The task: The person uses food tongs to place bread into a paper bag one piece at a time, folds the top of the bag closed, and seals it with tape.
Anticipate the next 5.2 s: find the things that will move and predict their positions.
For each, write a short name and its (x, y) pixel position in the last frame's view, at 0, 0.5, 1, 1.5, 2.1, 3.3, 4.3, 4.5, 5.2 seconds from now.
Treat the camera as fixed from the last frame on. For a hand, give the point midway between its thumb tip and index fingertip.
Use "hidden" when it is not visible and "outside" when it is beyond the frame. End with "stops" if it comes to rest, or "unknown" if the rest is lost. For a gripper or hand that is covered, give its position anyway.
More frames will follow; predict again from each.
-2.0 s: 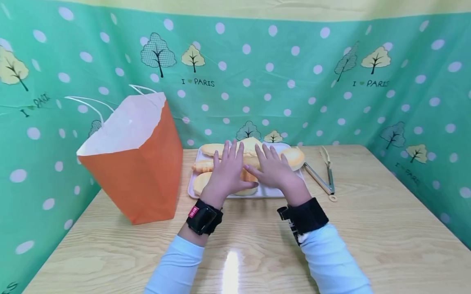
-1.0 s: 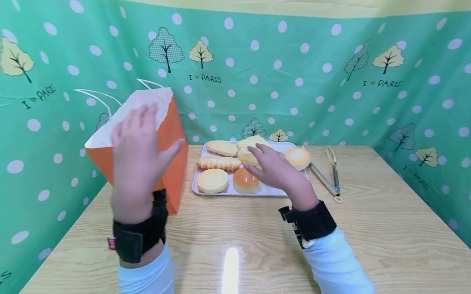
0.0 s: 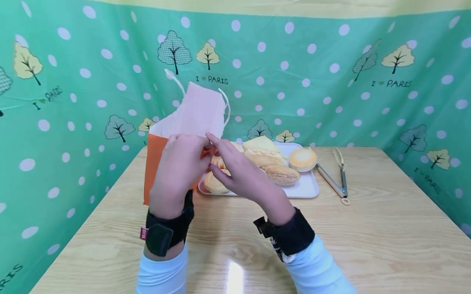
orange paper bag: (180, 139) (194, 150) (190, 148) (183, 148) stops
metal tongs with cream tips: (336, 176) (336, 176) (336, 176) (336, 176) (337, 176) (336, 174) (331, 164) (328, 157) (276, 166)
round glossy bun: (302, 159) (302, 159) (302, 159) (302, 159) (302, 159) (302, 159) (302, 159) (302, 154) (264, 160)
left hand: (208, 151) (181, 142) (164, 133) (156, 132) (153, 132) (153, 131) (158, 129) stops
right hand: (204, 151) (209, 171) (279, 135) (338, 179) (343, 193) (343, 184) (335, 174) (332, 167) (278, 174)

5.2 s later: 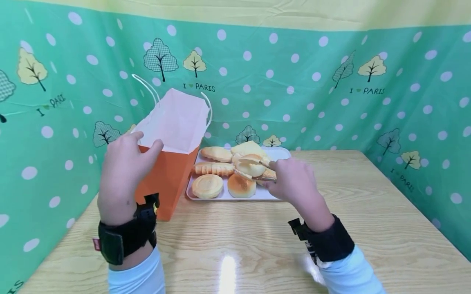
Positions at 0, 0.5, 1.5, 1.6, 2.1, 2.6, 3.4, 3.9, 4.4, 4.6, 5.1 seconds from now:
metal tongs with cream tips: (262, 171) (267, 169) (268, 170) (268, 169) (271, 163) (273, 157) (275, 156) (276, 155) (274, 153) (273, 152) (270, 149)
round glossy bun: (251, 165) (250, 165) (250, 165) (250, 163) (250, 157) (251, 146) (251, 144) (251, 141) (249, 139) (248, 138) (243, 134)
right hand: (265, 178) (271, 178) (275, 180) (276, 178) (281, 173) (282, 169) (284, 169) (282, 164) (281, 164) (280, 163) (277, 152)

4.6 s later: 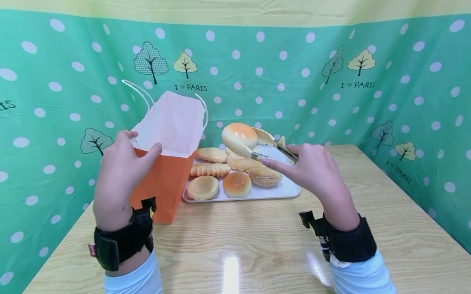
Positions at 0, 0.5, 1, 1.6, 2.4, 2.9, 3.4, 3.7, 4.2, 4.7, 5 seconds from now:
metal tongs with cream tips: (265, 150) (261, 147) (250, 143) (232, 133) (207, 143) (203, 147) (203, 148) stops
round glossy bun: (239, 137) (234, 133) (222, 126) (195, 106) (171, 122) (169, 129) (169, 131) (170, 132) stops
right hand: (273, 161) (268, 150) (260, 145) (240, 139) (213, 149) (210, 157) stops

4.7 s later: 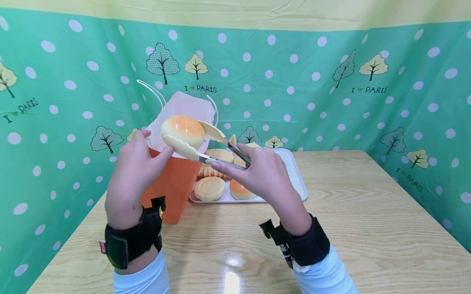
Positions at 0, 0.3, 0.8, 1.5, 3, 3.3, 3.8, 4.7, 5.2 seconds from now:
left hand: (153, 137) (152, 137) (161, 132) (164, 133) (157, 136) (156, 136) (157, 136) (156, 135) (148, 136)
right hand: (222, 154) (222, 156) (223, 158) (225, 159) (224, 159) (225, 165) (224, 165) (222, 158) (228, 154)

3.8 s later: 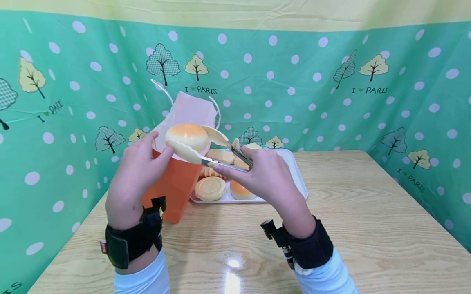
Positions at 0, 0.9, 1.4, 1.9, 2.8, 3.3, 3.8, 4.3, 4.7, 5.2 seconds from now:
metal tongs with cream tips: (218, 154) (217, 154) (221, 152) (252, 138) (295, 170) (294, 179) (294, 179) (294, 179) (295, 177) (293, 165)
oblong crumb-coated bread: hidden hidden hidden (272, 180) (272, 180) (272, 180) (272, 180) (270, 179) (270, 175) (266, 158)
right hand: (225, 166) (223, 159) (229, 155) (261, 142) (304, 179) (302, 182) (302, 182) (302, 182) (302, 181) (301, 169)

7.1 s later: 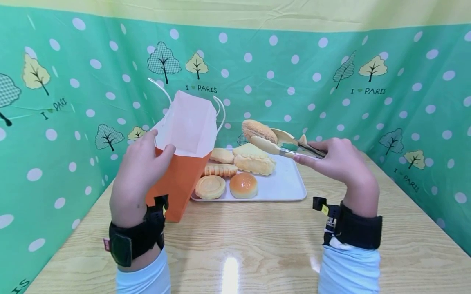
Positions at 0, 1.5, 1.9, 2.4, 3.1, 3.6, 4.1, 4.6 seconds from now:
metal tongs with cream tips: (289, 148) (286, 147) (286, 148) (285, 147) (282, 141) (281, 137) (277, 133) (264, 134)
oblong crumb-coated bread: (260, 133) (253, 132) (253, 133) (250, 130) (245, 121) (243, 115) (238, 109) (221, 110)
right hand: (301, 149) (297, 149) (297, 150) (295, 148) (294, 144) (294, 140) (290, 139) (275, 139)

